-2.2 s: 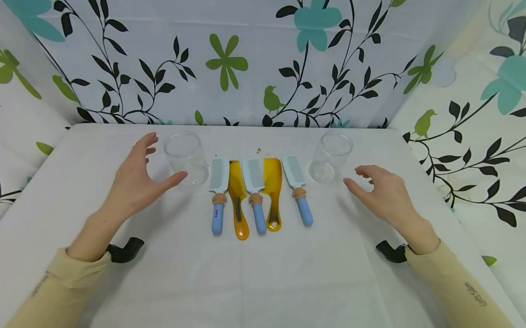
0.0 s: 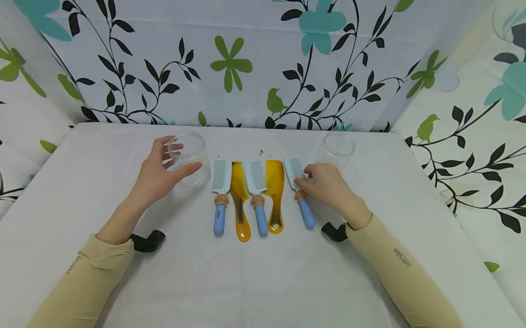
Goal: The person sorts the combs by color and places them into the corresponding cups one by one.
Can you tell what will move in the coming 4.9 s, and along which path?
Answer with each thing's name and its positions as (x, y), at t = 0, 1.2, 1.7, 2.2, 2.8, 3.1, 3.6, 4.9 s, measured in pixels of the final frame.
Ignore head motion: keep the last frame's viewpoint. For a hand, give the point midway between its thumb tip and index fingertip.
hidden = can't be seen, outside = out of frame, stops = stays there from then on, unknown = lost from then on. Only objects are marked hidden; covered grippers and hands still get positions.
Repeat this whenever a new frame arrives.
light blue comb with bear handle: (300, 191) (298, 191) (297, 191) (296, 190) (296, 191) (296, 192) (296, 188) (295, 179)
right hand: (296, 179) (293, 176) (293, 175) (294, 174) (294, 175) (295, 174) (296, 172) (297, 164)

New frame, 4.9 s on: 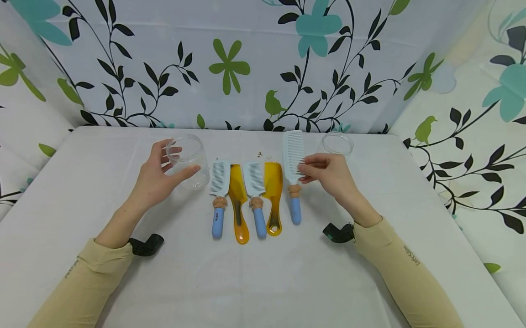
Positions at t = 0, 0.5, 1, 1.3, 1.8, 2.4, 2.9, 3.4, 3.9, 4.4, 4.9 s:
light blue comb with bear handle: (293, 179) (292, 175) (290, 171) (287, 169) (276, 155) (262, 145) (252, 136) (240, 122) (227, 110) (215, 106) (201, 127)
right hand: (295, 165) (295, 162) (294, 160) (291, 158) (282, 148) (269, 140) (258, 134) (247, 123) (234, 113) (221, 110) (206, 126)

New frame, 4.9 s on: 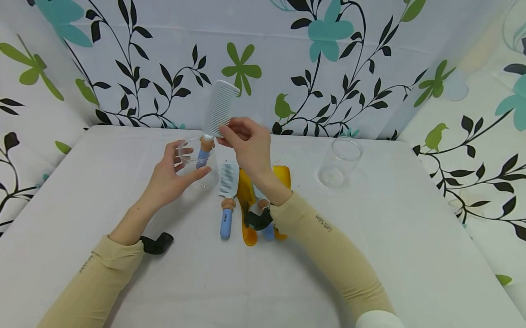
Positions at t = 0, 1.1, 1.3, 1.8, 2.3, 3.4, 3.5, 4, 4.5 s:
light blue comb with bear handle: (213, 128) (199, 143) (199, 146) (201, 145) stops
right hand: (219, 127) (201, 138) (202, 138) (206, 139) (215, 141) (235, 145) (238, 146) (250, 150) (258, 154)

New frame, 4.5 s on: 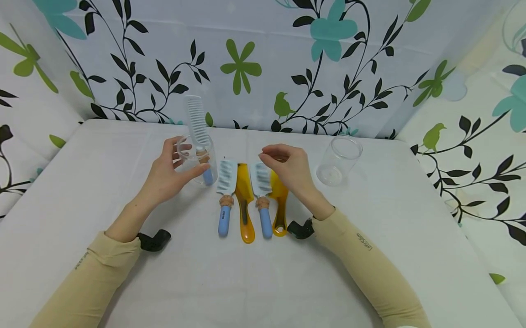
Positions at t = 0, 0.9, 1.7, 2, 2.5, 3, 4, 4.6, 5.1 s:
right hand: (258, 154) (265, 160) (264, 170) (263, 171) (262, 172) (263, 172) (264, 171) (262, 172) (261, 175)

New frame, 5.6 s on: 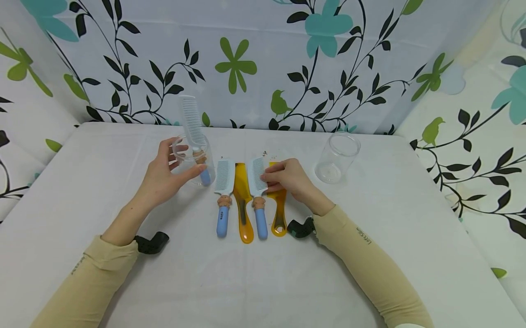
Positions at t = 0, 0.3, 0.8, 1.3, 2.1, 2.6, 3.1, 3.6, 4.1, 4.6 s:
light blue comb with bear handle: (258, 197) (259, 196) (259, 196) (258, 194) (257, 191) (256, 190) (256, 184) (254, 178) (255, 171) (254, 167)
right hand: (259, 175) (258, 174) (259, 173) (259, 170) (259, 168) (260, 166) (261, 160) (263, 156) (265, 152) (266, 149)

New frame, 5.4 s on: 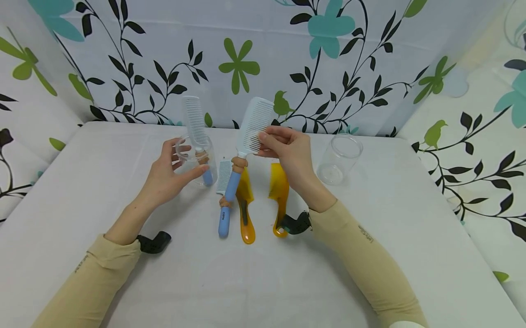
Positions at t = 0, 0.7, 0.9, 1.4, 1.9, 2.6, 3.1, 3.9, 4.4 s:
light blue comb with bear handle: (245, 151) (237, 139) (234, 136) (230, 128) (227, 121) (224, 109) (209, 125) (193, 145) (188, 145)
right hand: (257, 134) (251, 124) (249, 122) (245, 116) (242, 111) (239, 104) (221, 118) (198, 136) (198, 138)

